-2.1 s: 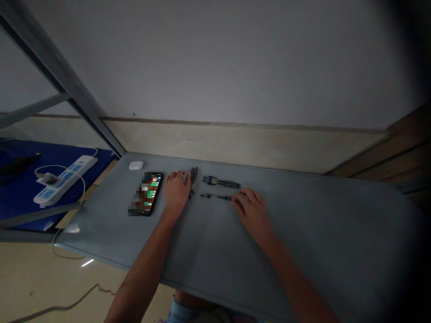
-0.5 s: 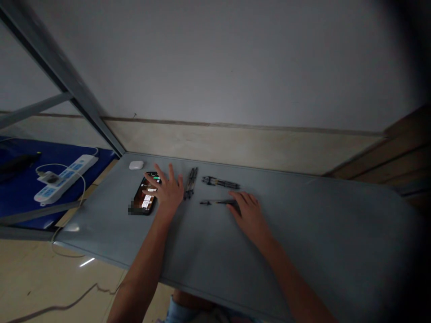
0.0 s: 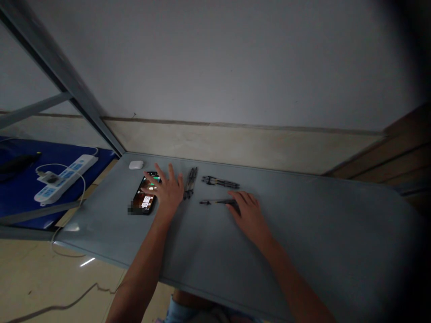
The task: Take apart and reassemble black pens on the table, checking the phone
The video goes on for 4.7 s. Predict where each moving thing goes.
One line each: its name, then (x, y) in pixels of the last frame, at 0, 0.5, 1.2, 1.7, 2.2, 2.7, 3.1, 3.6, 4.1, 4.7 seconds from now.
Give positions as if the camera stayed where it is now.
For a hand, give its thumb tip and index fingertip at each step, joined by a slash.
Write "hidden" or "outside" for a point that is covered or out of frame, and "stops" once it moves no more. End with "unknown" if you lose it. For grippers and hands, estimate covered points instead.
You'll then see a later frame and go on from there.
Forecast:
left hand: (182, 175)/(171, 163) (184, 176)/(176, 164) (183, 175)/(175, 165) (184, 176)/(176, 166) (183, 176)/(174, 165) (179, 175)/(169, 164) (180, 176)/(171, 164) (184, 176)/(174, 165) (185, 177)/(176, 166) (217, 193)/(217, 183)

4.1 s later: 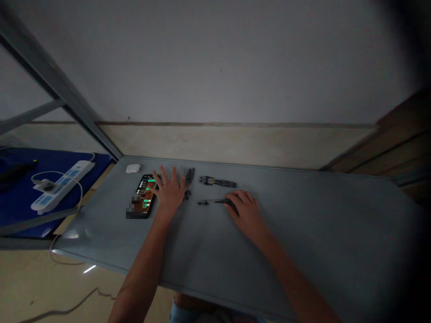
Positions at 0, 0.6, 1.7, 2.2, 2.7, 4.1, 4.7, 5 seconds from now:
black click pen barrel: (206, 203) hidden hidden hidden hidden hidden (216, 202) (222, 202)
left hand: (182, 178)/(173, 168) (214, 193)/(215, 183) (224, 203)/(219, 202) (223, 200)/(218, 200) (223, 200)/(218, 200) (227, 204)/(223, 200) stops

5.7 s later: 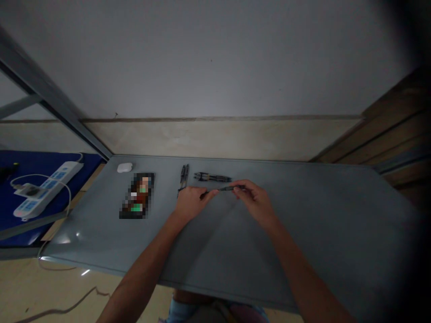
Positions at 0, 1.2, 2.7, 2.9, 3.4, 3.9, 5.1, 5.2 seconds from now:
black click pen barrel: (204, 194) hidden (199, 186) (201, 189) (204, 191) (201, 189) stops
left hand: (217, 191)/(205, 201) (215, 190)/(212, 196) (205, 181)/(206, 194) (209, 184)/(209, 191) (214, 187)/(210, 196) (211, 184)/(209, 195) (212, 186)/(210, 194) (210, 185)/(206, 197)
right hand: (234, 188)/(230, 185) (230, 188)/(232, 198) (233, 187)/(232, 191) (236, 184)/(236, 198) stops

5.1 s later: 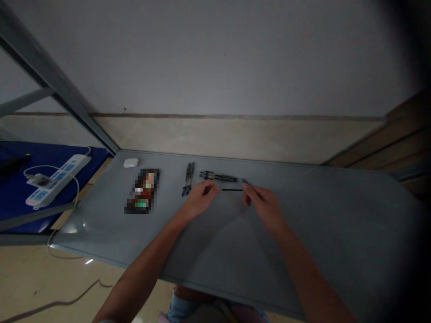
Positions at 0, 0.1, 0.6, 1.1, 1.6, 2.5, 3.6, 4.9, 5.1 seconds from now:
black click pen barrel: (207, 189) (205, 189) (204, 188) (205, 190) (206, 189) hidden (219, 203) (216, 199) (222, 197)
black pen grip section: (247, 183) (247, 183) (247, 183) (247, 183) (247, 183) (247, 183) (247, 183) (251, 190) (244, 194)
left hand: (218, 186)/(216, 193) (216, 184)/(212, 196) (215, 181)/(213, 195) (214, 184)/(214, 194) (215, 183)/(213, 195) (224, 193)/(220, 197) (230, 201)/(221, 206) (226, 196)/(223, 198) (228, 201)/(223, 198)
right hand: (244, 184)/(246, 201) (243, 184)/(244, 199) (243, 184)/(244, 199) (242, 184)/(243, 199) (242, 184)/(242, 197) (243, 185)/(243, 198) (236, 191)/(232, 209) (239, 192)/(236, 188) (232, 196)/(228, 193)

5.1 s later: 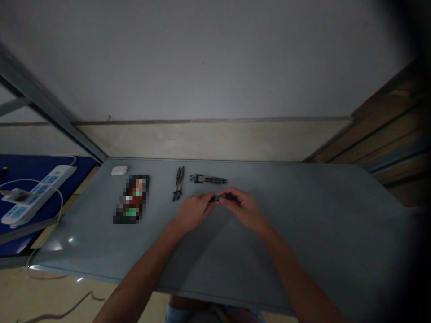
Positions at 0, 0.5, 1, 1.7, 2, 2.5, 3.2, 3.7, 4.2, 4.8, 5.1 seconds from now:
black click pen barrel: (212, 199) hidden hidden hidden (215, 207) (213, 205) (199, 184) (234, 190) (247, 195) (251, 196) (251, 196)
black pen grip section: (228, 196) (227, 197) (227, 198) (227, 200) (226, 201) (226, 202) (205, 206) (215, 201) (234, 222) stops
left hand: (217, 203)/(213, 200) (218, 204)/(215, 202) (217, 202)/(215, 202) (217, 202)/(216, 203) (221, 209)/(220, 202) (219, 208)/(217, 206) (202, 184)/(207, 187) (221, 201)/(217, 204) (178, 176)/(171, 168) (173, 174)/(164, 166) (173, 174)/(166, 166)
right hand: (221, 198)/(217, 195) (218, 197)/(223, 210) (219, 196)/(224, 207) (218, 197)/(225, 209) (220, 196)/(226, 212) (219, 198)/(226, 210) (216, 197)/(212, 197) (247, 178)/(236, 187) (256, 177)/(252, 195) (260, 178)/(258, 197) (259, 178)/(258, 197)

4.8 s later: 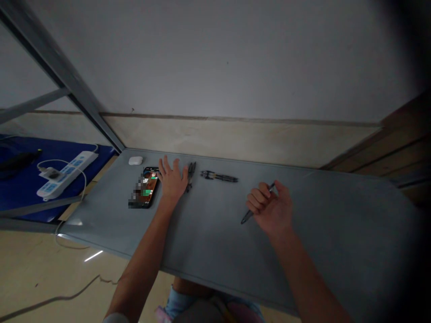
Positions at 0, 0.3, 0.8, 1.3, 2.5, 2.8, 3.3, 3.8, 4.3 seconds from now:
left hand: (186, 168)/(178, 160) (186, 168)/(180, 160) (188, 169)/(181, 161) (188, 170)/(181, 162) (176, 169)/(174, 163) (157, 191)/(147, 179) (152, 203)/(138, 188) (152, 203)/(135, 190) (149, 202)/(139, 195)
right hand: (275, 178)/(270, 198) (274, 179)/(270, 198) (274, 184)/(273, 198) (272, 185)/(272, 198) (272, 182)/(270, 198) (273, 182)/(271, 198) (271, 182)/(271, 197) (265, 184)/(267, 200) (263, 185)/(265, 200)

